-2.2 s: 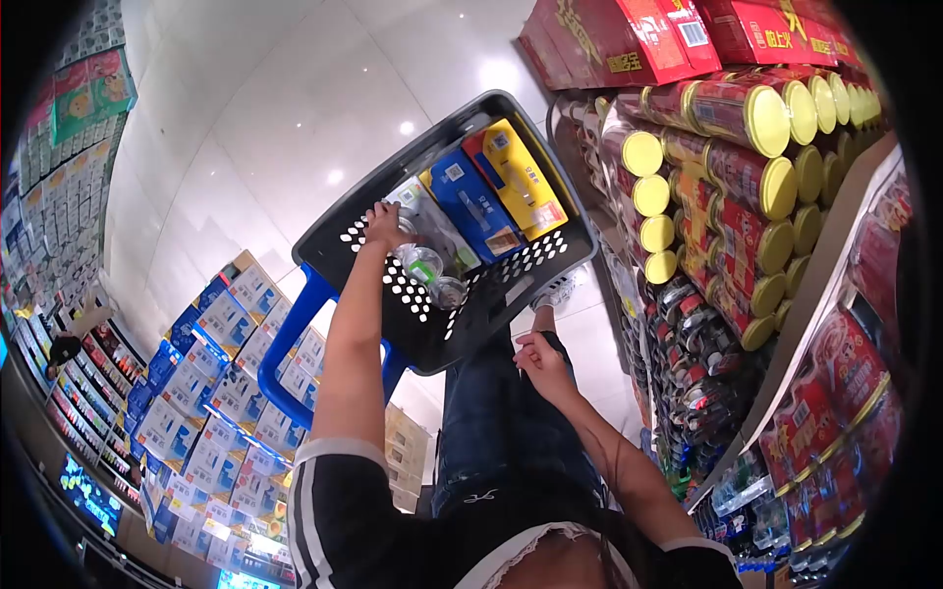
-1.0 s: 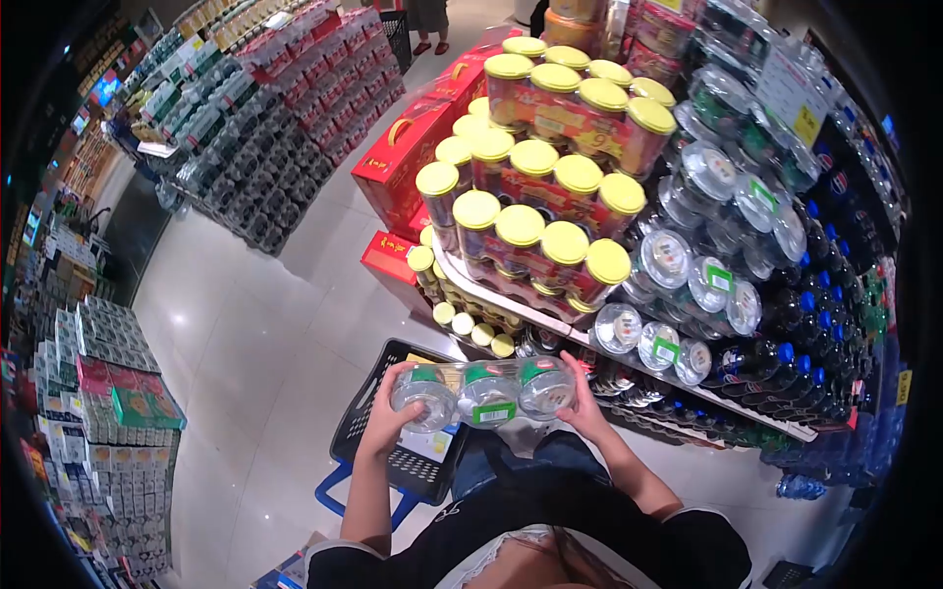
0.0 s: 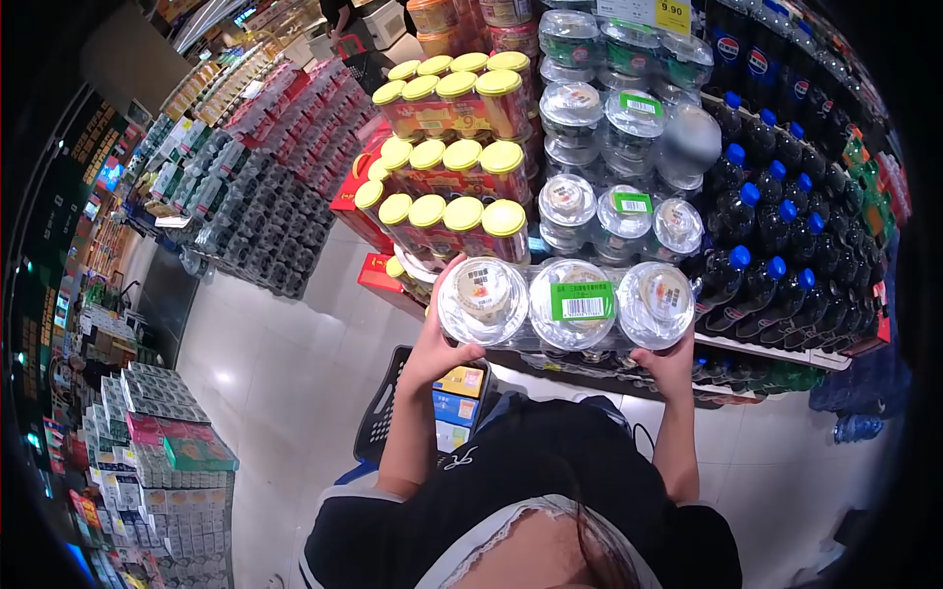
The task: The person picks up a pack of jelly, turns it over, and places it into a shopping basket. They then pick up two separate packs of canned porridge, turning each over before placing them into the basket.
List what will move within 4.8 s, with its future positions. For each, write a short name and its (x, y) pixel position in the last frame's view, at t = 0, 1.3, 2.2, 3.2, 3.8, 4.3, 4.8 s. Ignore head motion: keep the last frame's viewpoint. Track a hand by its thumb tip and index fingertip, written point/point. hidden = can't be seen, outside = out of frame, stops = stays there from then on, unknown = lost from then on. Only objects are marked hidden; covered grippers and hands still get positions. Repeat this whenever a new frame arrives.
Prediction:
clear three-cup jelly pack: (570, 305) (591, 336) (609, 280) stops
left hand: (490, 354)/(458, 264) (529, 371)/(504, 297) (559, 299)/(539, 259) (558, 300)/(536, 261) (559, 304)/(526, 270) (511, 377)/(501, 361) (420, 357)/(420, 340)

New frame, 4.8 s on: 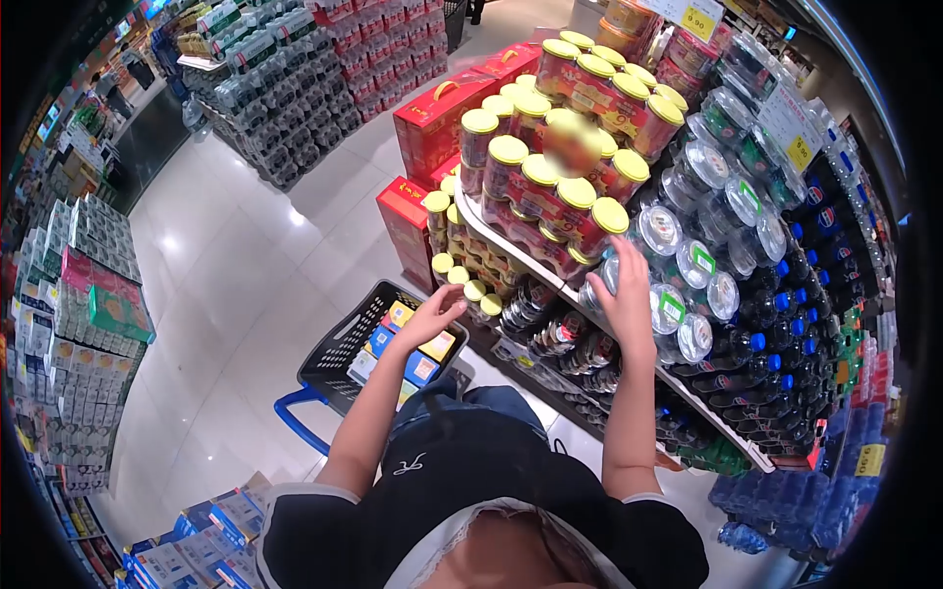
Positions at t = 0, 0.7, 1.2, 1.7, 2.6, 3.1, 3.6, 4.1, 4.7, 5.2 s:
red four-can porridge pack with yellow lids: (553, 199) (554, 194) (557, 189) (559, 188) (463, 210) (419, 229) (465, 240) (498, 302) (518, 336) (525, 347)
left hand: (465, 305)/(464, 287) (518, 180)/(492, 145) (527, 173)/(505, 142) (528, 172)/(505, 140) (394, 227)/(369, 193) (333, 267)/(345, 179) (452, 196)/(467, 172) (489, 238)/(521, 217) (505, 282)/(541, 251) (516, 293)/(547, 263)
right hand: (595, 277)/(618, 240) (596, 239)/(622, 198) (599, 236)/(627, 199) (600, 240)/(625, 197) (555, 168)/(546, 158) (516, 198)/(491, 202) (417, 279)/(389, 291) (440, 307)/(420, 326) (452, 324)/(432, 343) (458, 323)/(439, 340)

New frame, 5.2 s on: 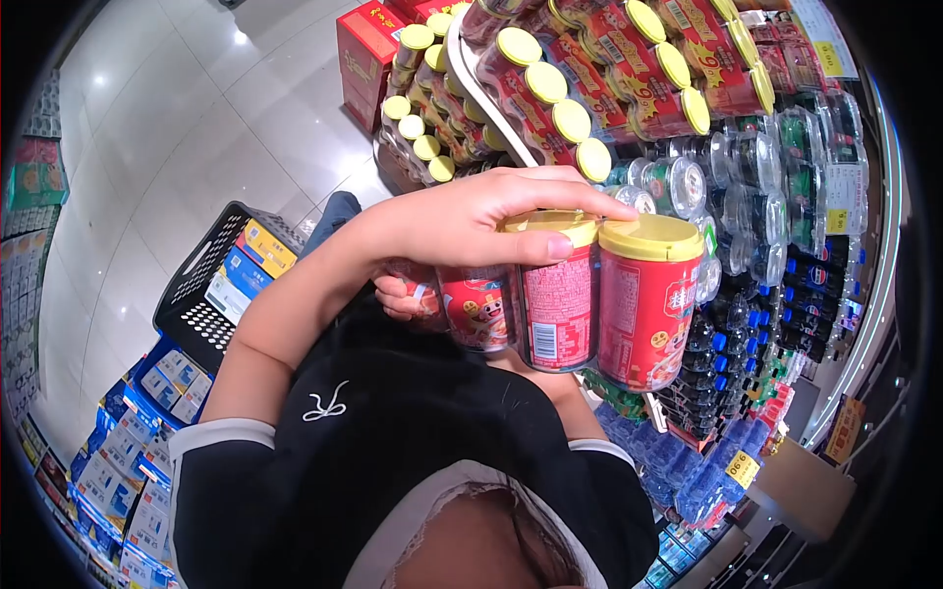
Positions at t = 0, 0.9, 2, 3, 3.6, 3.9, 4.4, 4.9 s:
red four-can porridge pack with yellow lids: (525, 294) (526, 233) (410, 105) (197, 270) (236, 280) (226, 262) (382, 121) (382, 121)
black shopping basket with blue handle: (228, 283) (228, 283) (228, 283) (228, 283) (228, 283) (228, 283) (226, 283) (237, 213)
left hand: (574, 252)/(625, 217) (478, 130)/(538, 94) (174, 66)/(279, 31) (232, 317)/(233, 316) (263, 316)/(253, 304) (283, 312)/(270, 308) (297, 236)/(285, 247) (284, 160)/(272, 178)
right hand: (424, 216)/(393, 239) (385, 198)/(359, 227) (329, 157)/(297, 181) (252, 253)/(262, 246) (310, 270)/(290, 265) (321, 266)/(306, 261) (343, 256)/(338, 246) (368, 244)/(364, 229)

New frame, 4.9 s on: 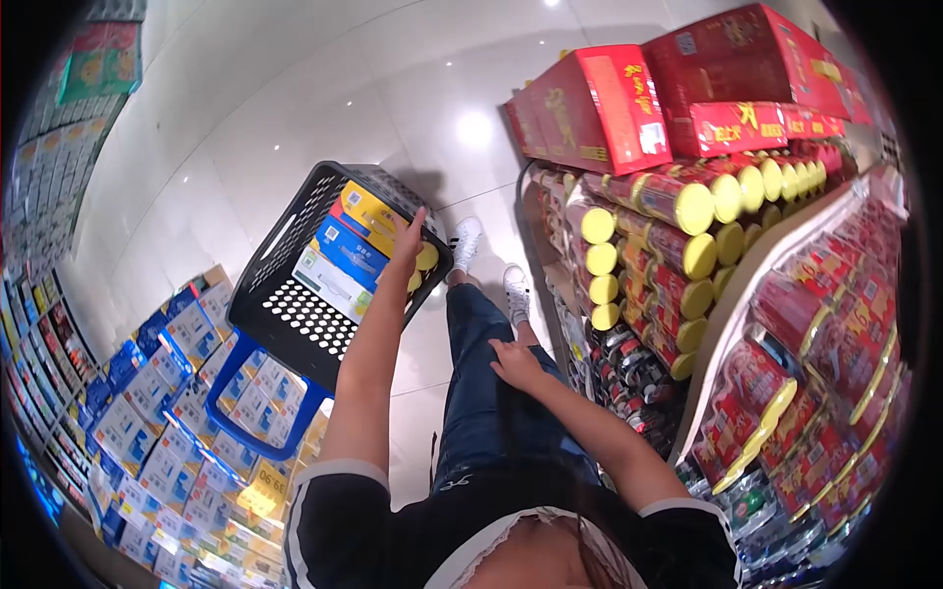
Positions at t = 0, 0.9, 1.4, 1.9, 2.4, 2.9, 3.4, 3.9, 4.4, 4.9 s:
red four-can porridge pack with yellow lids: hidden (766, 516) (743, 490) outside outside outside outside outside outside outside
black shopping basket with blue handle: (342, 269) (378, 214) stops
left hand: (423, 212)/(396, 211) (748, 430)/(803, 376) (733, 437)/(784, 394) (757, 578)/(792, 511) outside/(767, 573) outside/(741, 562) outside/(735, 569) outside/(730, 572) unknown
right hand: (493, 365)/(493, 342) (726, 518)/(763, 520) (710, 477)/(740, 471) outside/(771, 580) outside/(742, 565) (693, 576)/(724, 545) (691, 578)/(724, 548) (697, 584)/(729, 552) (714, 538)/(711, 515) (637, 549)/(615, 565)

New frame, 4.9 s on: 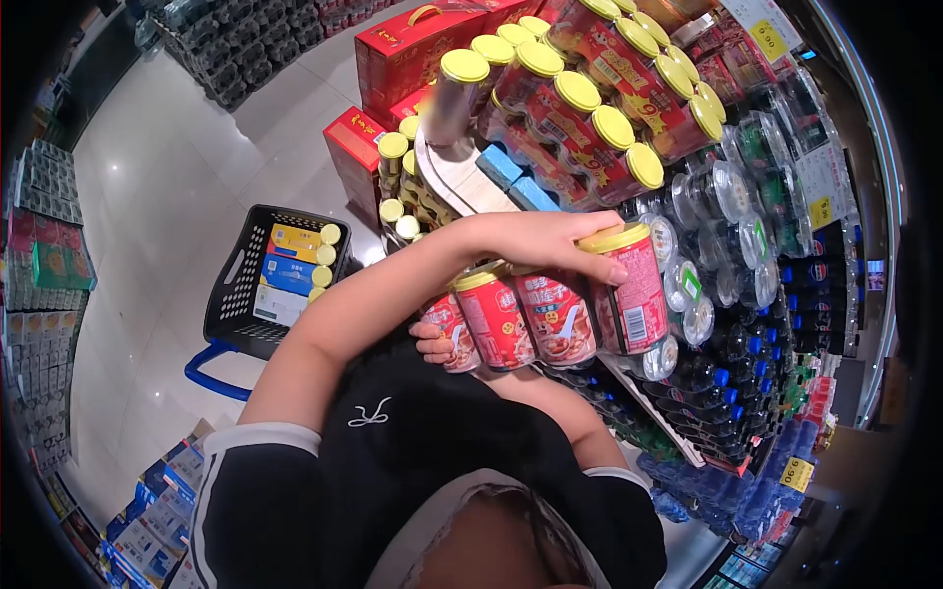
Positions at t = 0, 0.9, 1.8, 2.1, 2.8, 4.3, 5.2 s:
red four-can porridge pack with yellow lids: (533, 312) (542, 328) (563, 348) (455, 331) (261, 313) (312, 259) (355, 273)
left hand: (619, 279)/(621, 256) (629, 296)/(628, 276) (609, 314)/(622, 261) (379, 297)/(472, 226) (242, 314)/(251, 299) (315, 290)/(302, 283) (541, 88)/(524, 36)
right hand: (454, 296)/(427, 307) (473, 306)/(446, 318) (493, 324)/(451, 338) (515, 299)/(481, 293) (343, 263)/(357, 240) (325, 258)/(316, 253) (630, 183)/(682, 180)

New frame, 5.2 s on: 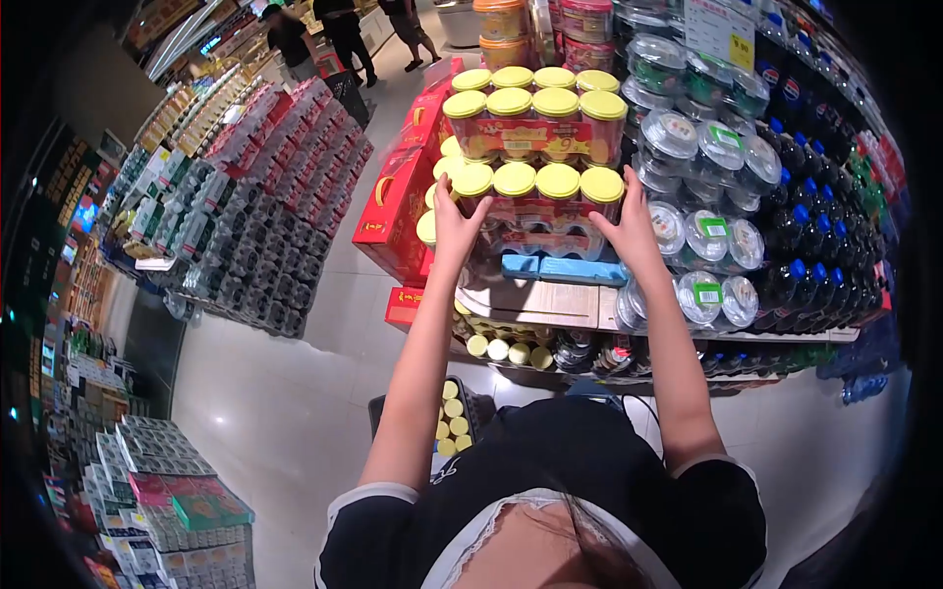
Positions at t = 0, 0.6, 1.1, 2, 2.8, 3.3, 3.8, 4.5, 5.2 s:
red four-can porridge pack with yellow lids: (536, 196) (539, 214) (527, 260) (551, 312) (583, 355) (583, 353) (563, 301) (564, 314) (550, 330)
left hand: (488, 201)/(446, 175) (438, 227)/(384, 153) (417, 257)/(410, 213) unknown
right hand: (597, 212)/(628, 170) (634, 257)/(659, 185) (640, 243)/(637, 191) (649, 300)/(643, 279) (663, 408)/(698, 305) (674, 414)/(708, 303) (662, 278)/(649, 264) (661, 288)/(646, 275) (641, 296)/(629, 282)

